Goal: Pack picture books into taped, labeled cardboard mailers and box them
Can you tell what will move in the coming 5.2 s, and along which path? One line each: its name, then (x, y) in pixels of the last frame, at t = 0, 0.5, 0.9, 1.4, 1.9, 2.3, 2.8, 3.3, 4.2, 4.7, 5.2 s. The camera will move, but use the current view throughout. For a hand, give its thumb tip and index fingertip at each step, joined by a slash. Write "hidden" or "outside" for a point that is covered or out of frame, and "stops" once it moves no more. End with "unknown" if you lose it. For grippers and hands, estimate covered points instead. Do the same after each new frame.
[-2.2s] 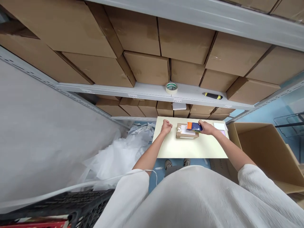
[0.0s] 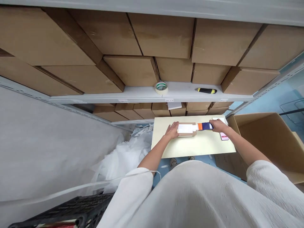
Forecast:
orange and blue tape dispenser: (206, 127) (209, 127) (202, 127) (205, 129) (206, 118) (186, 95) (182, 90) stops
right hand: (213, 129)/(211, 126) (216, 130)/(213, 127) (206, 130)/(204, 125) (207, 135)/(208, 131) (210, 119)/(209, 121) (191, 100)/(190, 96) (186, 93)/(185, 88) (191, 128)/(195, 124) (211, 136)/(209, 134) (226, 128)/(224, 127) (223, 125)/(221, 122)

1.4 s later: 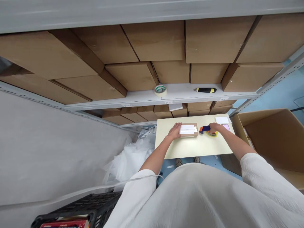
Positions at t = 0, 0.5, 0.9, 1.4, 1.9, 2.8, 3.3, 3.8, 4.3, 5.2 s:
orange and blue tape dispenser: (207, 129) (207, 118) (185, 96) (180, 91) stops
left hand: (181, 137)/(182, 123) (182, 137)/(182, 124) (182, 136)/(183, 124) (182, 136)/(183, 125) (183, 137)/(183, 125) (191, 137)/(193, 128) (212, 131)/(214, 126) (220, 128)/(220, 124) (219, 127)/(220, 123) (223, 120)/(221, 115)
right hand: (210, 135)/(210, 131) (211, 119)/(210, 121) (189, 101)/(189, 96) (184, 94)/(184, 89) (193, 129)/(197, 124) (214, 136)/(212, 135) (229, 128)/(228, 126) (226, 124)/(225, 121) (226, 123)/(225, 121) unknown

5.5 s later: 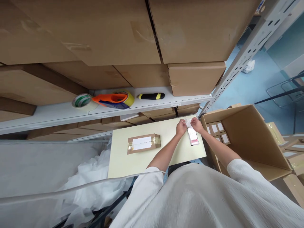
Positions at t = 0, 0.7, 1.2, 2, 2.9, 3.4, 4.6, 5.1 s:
white shipping label: (188, 123) (180, 122) (174, 124) (164, 131) (143, 142) (145, 143) (146, 144) (147, 143)
left hand: (185, 126)/(186, 122) (173, 127)/(173, 123) (170, 129)/(168, 125) (155, 134)/(155, 129) (133, 145)/(129, 141) (133, 147)/(131, 143) (140, 151)/(144, 141) (140, 151)/(140, 139)

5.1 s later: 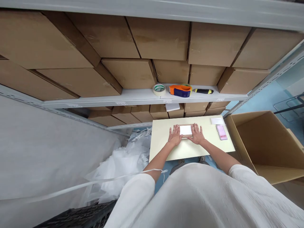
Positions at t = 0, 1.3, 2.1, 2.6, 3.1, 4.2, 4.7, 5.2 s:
small cardboard mailer box: (185, 131) (230, 136) (288, 154) (274, 149) (261, 145) (251, 149) (261, 147) (261, 147)
white shipping label: (185, 130) (239, 138) outside (284, 147) (265, 143) (252, 149) (260, 147) (260, 147)
left hand: (182, 134)/(180, 126) (216, 139)/(225, 128) (262, 152)/(275, 145) (252, 149)/(263, 147) (245, 142)/(248, 140) (236, 148)/(237, 147) (247, 145)/(248, 143) (253, 143)/(253, 141)
right hand: (187, 136)/(191, 125) (229, 145)/(233, 130) (276, 163)/(285, 153) (259, 157)/(265, 150) (252, 154)/(256, 152) (242, 153)/(244, 159) (251, 151)/(251, 154) (258, 148)/(257, 148)

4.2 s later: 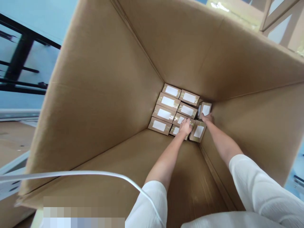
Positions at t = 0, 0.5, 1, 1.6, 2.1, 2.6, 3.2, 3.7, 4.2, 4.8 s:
small cardboard mailer box: (205, 111) (214, 123) (214, 123) (214, 123) hidden hidden hidden hidden hidden hidden
white shipping label: (206, 110) (213, 123) (213, 123) (213, 123) hidden hidden hidden hidden hidden hidden
left hand: (190, 125)/(191, 118) (194, 124)/(194, 115) (193, 156)/(193, 138) outside/(189, 218) outside outside outside outside outside outside
right hand: (202, 113)/(209, 114) (208, 114)/(211, 114) (211, 139)/(209, 136) (231, 203)/(225, 186) outside outside outside outside outside outside

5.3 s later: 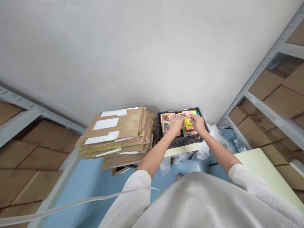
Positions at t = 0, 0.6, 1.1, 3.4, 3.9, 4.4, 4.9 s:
small pink picture book: (187, 115) (241, 142) (259, 170) (253, 163) (253, 164) (254, 167) (257, 165)
left hand: (182, 121)/(186, 117) (241, 149)/(242, 147) (249, 165)/(251, 165) (246, 160)/(249, 159) (246, 162)/(249, 162) unknown
right hand: (191, 118)/(189, 115) (246, 144)/(243, 142) (265, 173)/(267, 173) (255, 171)/(254, 170) (253, 168)/(254, 169) (257, 173)/(258, 173) (260, 167)/(259, 167)

